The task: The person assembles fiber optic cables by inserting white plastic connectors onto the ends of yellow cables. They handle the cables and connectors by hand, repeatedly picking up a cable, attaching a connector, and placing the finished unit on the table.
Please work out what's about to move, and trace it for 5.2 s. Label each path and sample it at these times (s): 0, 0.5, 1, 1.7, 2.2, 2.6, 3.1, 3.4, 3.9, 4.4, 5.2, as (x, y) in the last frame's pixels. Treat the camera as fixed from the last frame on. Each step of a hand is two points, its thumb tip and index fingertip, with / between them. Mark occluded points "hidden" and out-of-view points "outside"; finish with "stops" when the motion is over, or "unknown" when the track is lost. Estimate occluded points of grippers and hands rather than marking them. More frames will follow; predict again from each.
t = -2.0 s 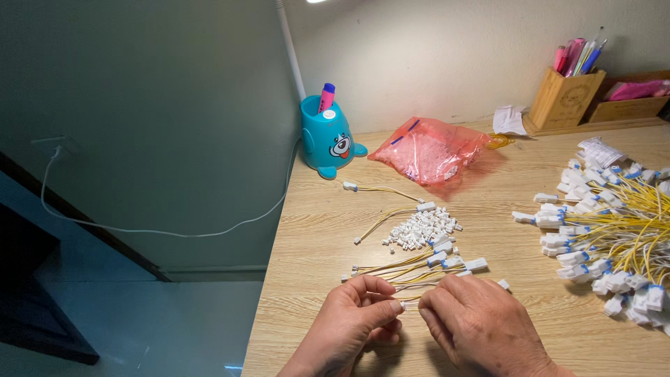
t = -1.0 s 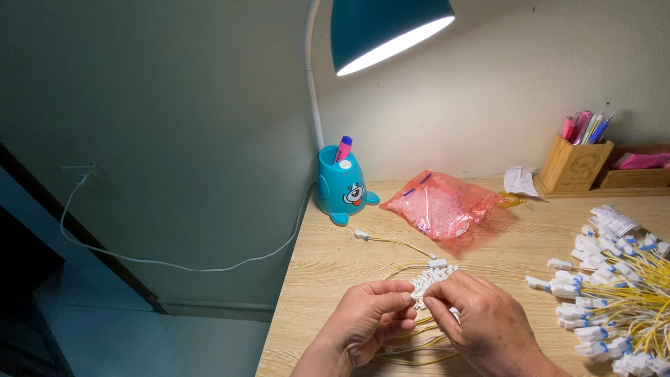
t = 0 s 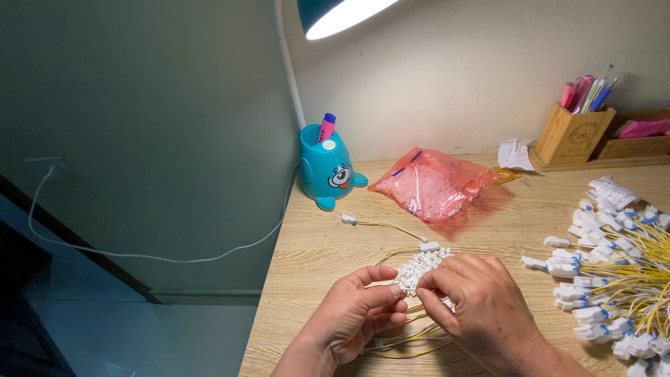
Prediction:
yellow and white cable with plug: (411, 294) (410, 291) (412, 292) (413, 291) (412, 289) (412, 289) (413, 289) (413, 289) (413, 289) (413, 291) (418, 279)
small white connector: (403, 293) (400, 290) (403, 290) (405, 289) (403, 288) (403, 286) (403, 287) (404, 288) (406, 287) (408, 289) (389, 279)
left hand: (401, 290)/(393, 275) (402, 290)/(393, 276) (402, 291)/(403, 280) (403, 291)/(405, 282) (401, 290)/(403, 281) (402, 287)/(402, 280) (401, 289)/(403, 279) (403, 290)/(402, 279) (403, 289)/(404, 279) (406, 289)/(406, 280) (386, 278)/(385, 270)
right hand: (420, 290)/(428, 294) (421, 291)/(432, 299) (420, 288)/(426, 298) (420, 288)/(425, 295) (419, 289)/(427, 295) (421, 287)/(433, 293) (423, 287)/(431, 294) (422, 288)/(429, 294) (422, 288)/(429, 293) (421, 289)/(427, 295) (432, 278)/(442, 284)

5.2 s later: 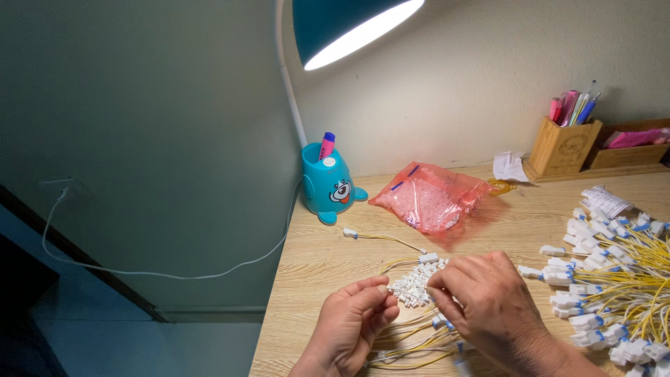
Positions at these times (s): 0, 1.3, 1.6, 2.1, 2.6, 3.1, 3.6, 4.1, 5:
yellow and white cable with plug: (417, 290) (411, 293) (412, 296) (411, 298) (412, 298) (413, 302) (414, 305) (423, 292) (424, 309)
small white connector: (389, 290) (400, 293) (400, 293) (402, 295) (404, 296) (408, 301) (411, 304) (390, 291) (418, 305)
left hand: (386, 289)/(385, 282) (397, 291)/(396, 284) (398, 292)/(395, 284) (401, 295)/(400, 286) (402, 297)/(401, 288) (406, 301)/(405, 292) (408, 303)/(408, 294) (388, 290)/(389, 281) (415, 305)/(415, 296)
right hand: (430, 288)/(440, 294) (419, 297)/(431, 299) (421, 298)/(431, 302) (420, 298)/(429, 304) (419, 298)/(429, 302) (417, 296)/(429, 304) (415, 301)/(427, 306) (431, 309)/(429, 260) (424, 305)/(429, 315)

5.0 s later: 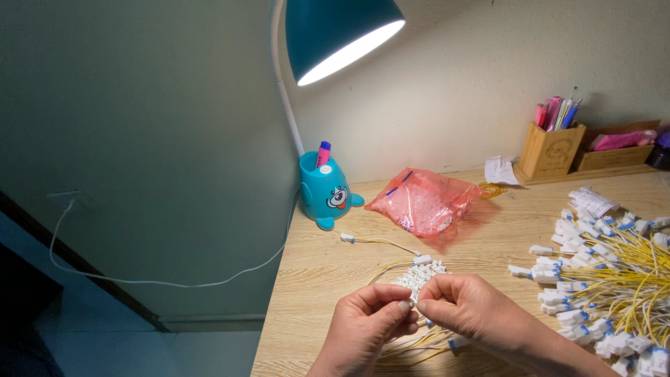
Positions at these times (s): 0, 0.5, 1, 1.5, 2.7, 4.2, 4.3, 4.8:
yellow and white cable with plug: (418, 308) (415, 307) (413, 302) (414, 318) (419, 311) (420, 307) (419, 309) (427, 327)
small white connector: (411, 304) (411, 305) (367, 303) (370, 323) (371, 323) (367, 319) (365, 319) (375, 332)
left hand: (408, 304)/(409, 295) (409, 303)/(411, 297) (364, 302)/(363, 296) (368, 320)/(369, 313) (369, 322)/(374, 316) (365, 319)/(369, 315) (364, 318)/(369, 315) (375, 333)/(373, 322)
right hand: (418, 304)/(423, 314) (414, 307)/(422, 318) (441, 318)/(438, 323) (452, 310)/(465, 325) (461, 304)/(455, 308) (468, 305)/(452, 289) (462, 307)/(444, 283) (484, 325)/(472, 315)

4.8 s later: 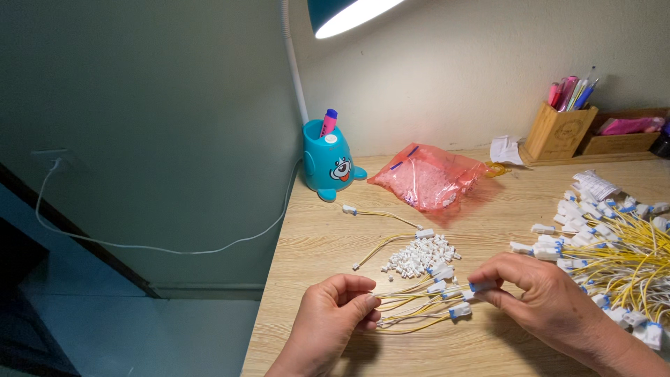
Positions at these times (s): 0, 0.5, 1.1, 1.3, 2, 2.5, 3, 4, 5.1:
yellow and white cable with plug: (429, 294) (428, 339) (426, 341) (425, 340) (421, 338) (422, 341) (421, 334) (421, 338) (426, 322)
small white connector: (377, 297) (367, 344) (368, 343) (367, 341) (366, 340) (366, 341) (365, 336) (365, 337) hidden
left hand: (378, 298)/(375, 288) (364, 344)/(364, 340) (365, 343)/(363, 338) (363, 342)/(363, 336) (363, 340)/(364, 336) (364, 340)/(365, 335) (359, 336)/(362, 335) (362, 336)/(360, 334) (409, 317)/(395, 321)
right hand: (484, 295)/(473, 285) (475, 338)/(472, 331) (472, 342)/(474, 334) (473, 342)/(480, 332) (481, 333)/(474, 324) (483, 331)/(472, 325) (482, 330)/(471, 320) (481, 332)/(474, 330) (579, 247)/(580, 259)

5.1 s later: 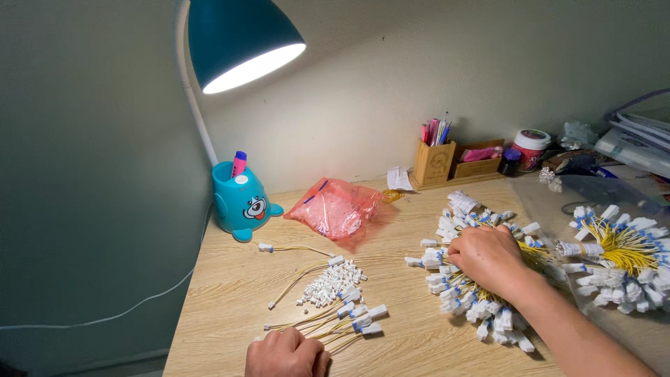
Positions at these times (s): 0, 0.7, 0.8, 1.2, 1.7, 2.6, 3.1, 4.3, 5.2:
yellow and white cable with plug: hidden (457, 257) (451, 227) (363, 329) (339, 353) (352, 367) (354, 367) (320, 371) outside
left hand: (323, 347)/(311, 353) outside/(355, 362) (360, 375)/(353, 349) (352, 316)/(349, 290) (339, 356)/(345, 363) (305, 371)/outside (305, 369)/outside (312, 371)/(315, 372) (304, 306)/(306, 302)
right hand: (451, 255)/(453, 264) (445, 250)/(451, 263) (451, 228)/(451, 230) (361, 302)/(363, 310) (348, 353)/(352, 350) (401, 344)/(410, 362) (397, 351)/(420, 364) (325, 371)/(332, 376) (332, 366)/(335, 370)

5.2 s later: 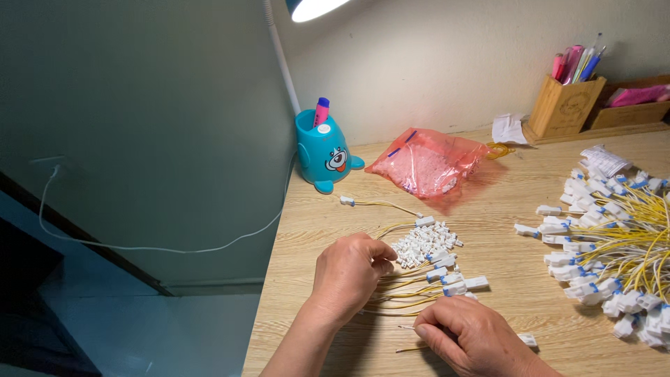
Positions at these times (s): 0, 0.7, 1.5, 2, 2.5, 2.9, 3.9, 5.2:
yellow and white cable with plug: (419, 340) (424, 342) (424, 340) (429, 340) (429, 343) (429, 345) (441, 335) (445, 337)
small white connector: hidden (385, 263) (383, 307) (396, 315) (409, 319) (404, 322) (408, 331) (413, 334)
left hand: (391, 265)/(393, 260) (382, 261)/(386, 261) (385, 309)/(385, 299) (395, 317)/(396, 307) (409, 323)/(407, 312) (403, 323)/(399, 313) (409, 333)/(394, 315) (414, 336)/(398, 320)
right hand: (420, 330)/(423, 333) (422, 326)/(425, 330) (426, 322)/(427, 328) (425, 319)/(428, 333) (425, 320)/(428, 336) (426, 320)/(434, 338) (430, 333)/(442, 343) (422, 333)/(431, 342)

